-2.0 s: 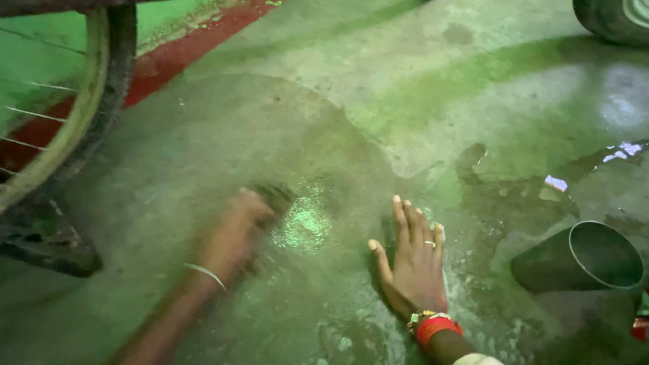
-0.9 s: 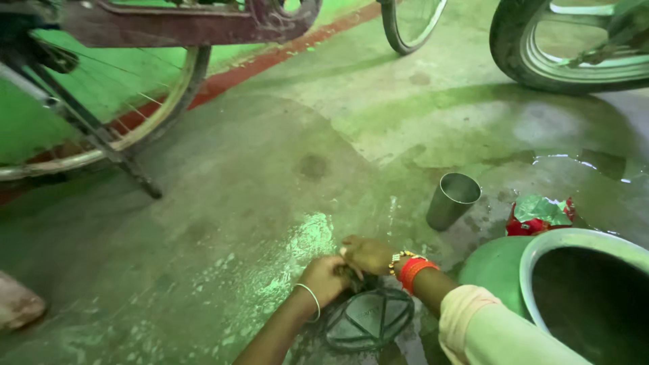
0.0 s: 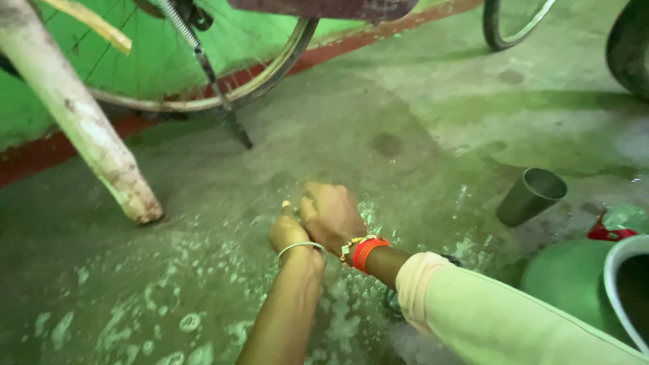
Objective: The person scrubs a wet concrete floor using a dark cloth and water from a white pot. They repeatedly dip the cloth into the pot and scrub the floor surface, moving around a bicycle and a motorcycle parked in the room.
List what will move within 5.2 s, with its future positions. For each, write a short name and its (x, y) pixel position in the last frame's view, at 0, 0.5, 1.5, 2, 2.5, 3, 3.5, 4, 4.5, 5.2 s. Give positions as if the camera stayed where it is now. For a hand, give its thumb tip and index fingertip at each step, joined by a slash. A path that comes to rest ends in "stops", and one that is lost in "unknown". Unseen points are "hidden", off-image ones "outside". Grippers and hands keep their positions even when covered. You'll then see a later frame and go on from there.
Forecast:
dark wet cloth: hidden hidden (384, 148) (337, 134) (396, 132) (313, 114) (301, 139) (297, 112) (354, 178) (382, 189)
left hand: (286, 203)/(298, 203) (291, 221)/(303, 236) (375, 154)/(365, 132) (342, 117)/(342, 112) (393, 146)/(404, 127) (321, 123)/(313, 104) (285, 130)/(294, 116) (307, 129)/(293, 113) (348, 190)/(351, 179) (384, 177)/(378, 155)
right hand: (306, 202)/(308, 201) (274, 261)/(269, 250) (382, 205)/(407, 159) (384, 204)/(413, 150) (382, 203)/(413, 152) (382, 202)/(410, 150) (383, 207)/(410, 153) (384, 200)/(408, 148) (391, 219)/(410, 164) (383, 182)/(379, 157)

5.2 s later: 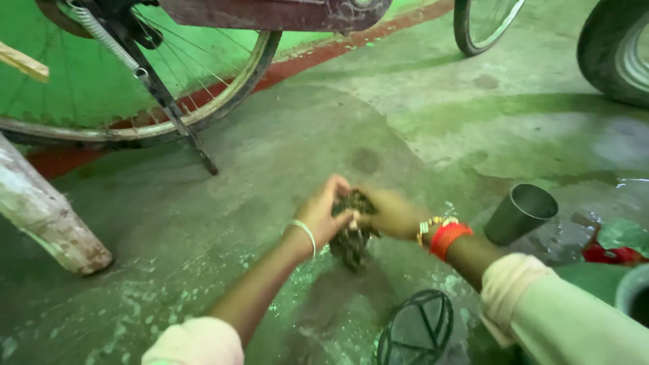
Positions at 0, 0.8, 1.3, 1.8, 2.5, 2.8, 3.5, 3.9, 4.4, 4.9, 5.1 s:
dark wet cloth: (352, 229) (375, 226) (392, 292) outside outside outside outside (379, 194) (313, 181) (297, 155) (318, 156)
left hand: (354, 215)/(345, 190) (356, 234)/(364, 225) (357, 290)/(376, 280) outside outside/(647, 261) outside outside (360, 170)/(361, 152) (298, 165)/(285, 147) (303, 129)/(286, 110) (331, 114)/(318, 94)
right hand: (352, 221)/(346, 192) (396, 222)/(374, 212) (422, 284)/(402, 275) outside outside outside outside (424, 204)/(421, 179) (344, 205)/(344, 162) (347, 224)/(380, 176) (345, 219)/(378, 172)

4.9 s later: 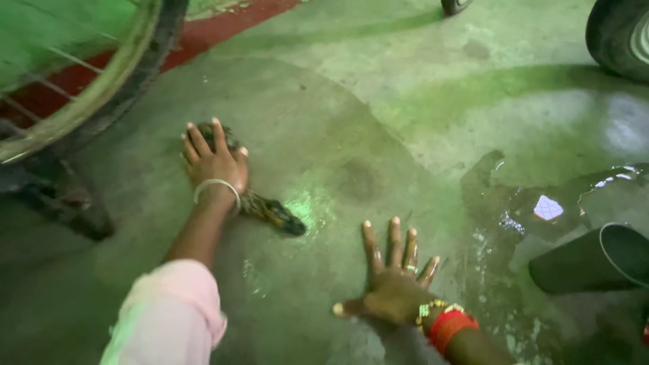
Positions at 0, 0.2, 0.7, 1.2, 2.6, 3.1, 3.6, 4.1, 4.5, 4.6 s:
dark wet cloth: (238, 188) (269, 183) (403, 282) (255, 204) outside outside outside (118, 264) (78, 231) (50, 239)
left hand: (244, 150)/(213, 120) (282, 121)/(259, 92) (382, 320)/(416, 298) (265, 221)/(267, 210) outside outside outside (101, 233)/(100, 224) (114, 236)/(73, 214) (84, 231)/(35, 222)
right hand: (336, 315)/(370, 224) (333, 311)/(368, 219) (428, 244)/(436, 205) (403, 333)/(398, 264) outside outside outside (198, 301)/(195, 243) (227, 347)/(204, 257) (215, 357)/(197, 261)

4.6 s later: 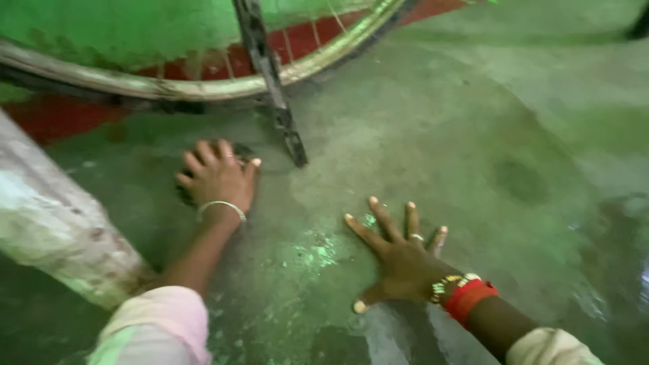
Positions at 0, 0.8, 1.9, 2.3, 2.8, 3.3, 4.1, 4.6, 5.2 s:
dark wet cloth: (228, 162) (297, 243) (228, 218) (270, 337) (176, 295) (255, 298) (237, 272) (339, 355) outside
left hand: (253, 163)/(221, 145) (304, 251)/(308, 251) (214, 231)/(237, 202) outside/(286, 345) (184, 337)/(200, 291) (243, 299)/(237, 265) (275, 296)/(263, 275) (311, 330)/(304, 292) outside/(397, 359)
right hand: (358, 316)/(349, 219) (372, 341)/(361, 233) outside/(344, 269) outside/(346, 270) outside/(347, 278) outside/(346, 284) outside/(363, 280) outside/(459, 255) (474, 353)/(417, 267)

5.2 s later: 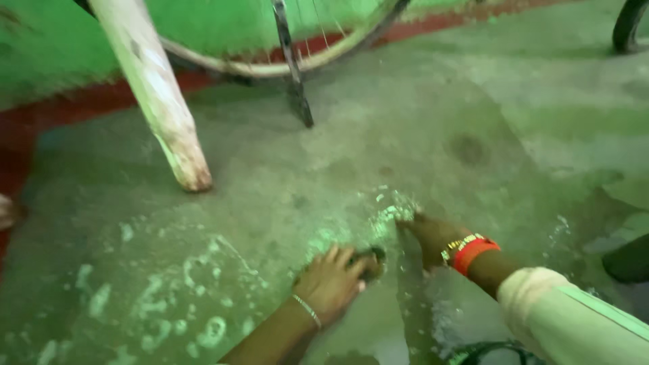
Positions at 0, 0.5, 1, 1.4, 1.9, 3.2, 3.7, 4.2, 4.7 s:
dark wet cloth: (363, 265) (264, 222) (264, 214) (241, 277) (222, 225) (269, 186) (275, 181) (174, 173) (191, 178)
left hand: (363, 287)/(369, 260) (251, 239)/(269, 217) (261, 227)/(267, 202) (220, 293)/(242, 275) (224, 247)/(226, 220) (232, 196)/(242, 186) (258, 185)/(271, 170) (177, 182)/(167, 166) (188, 190)/(185, 168)
right hand: (428, 276)/(396, 221) (338, 261)/(312, 229) (292, 279)/(288, 214) (288, 257)/(278, 217) (280, 272)/(278, 216) (255, 253)/(259, 187) (255, 245)/(273, 179) (249, 237)/(266, 195) (184, 237)/(182, 211)

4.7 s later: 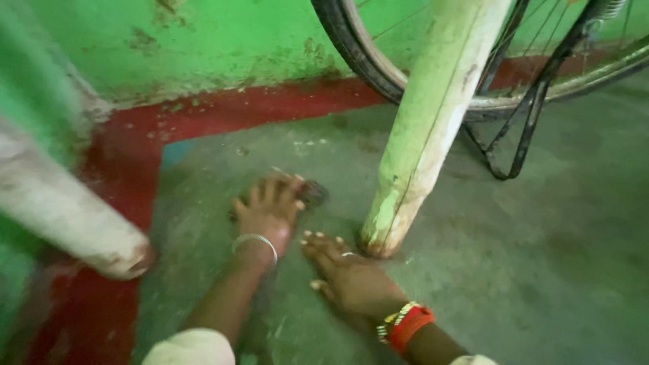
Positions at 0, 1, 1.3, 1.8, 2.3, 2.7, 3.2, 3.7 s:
dark wet cloth: (302, 193) (194, 191) (273, 260) (162, 183) (223, 207) (176, 358) (65, 232) (84, 297)
left hand: (298, 208)/(295, 178) (203, 202)/(189, 181) (282, 288)/(283, 247) (172, 192)/(143, 174) (232, 223)/(223, 203) outside/(186, 346) (100, 227)/(84, 207) (118, 311)/(93, 288)
right hand: (313, 285)/(304, 244) (296, 273)/(296, 231) (305, 308)/(305, 243) (323, 346)/(304, 243) (324, 341)/(302, 244) outside/(303, 304) outside/(203, 297) outside/(216, 311)

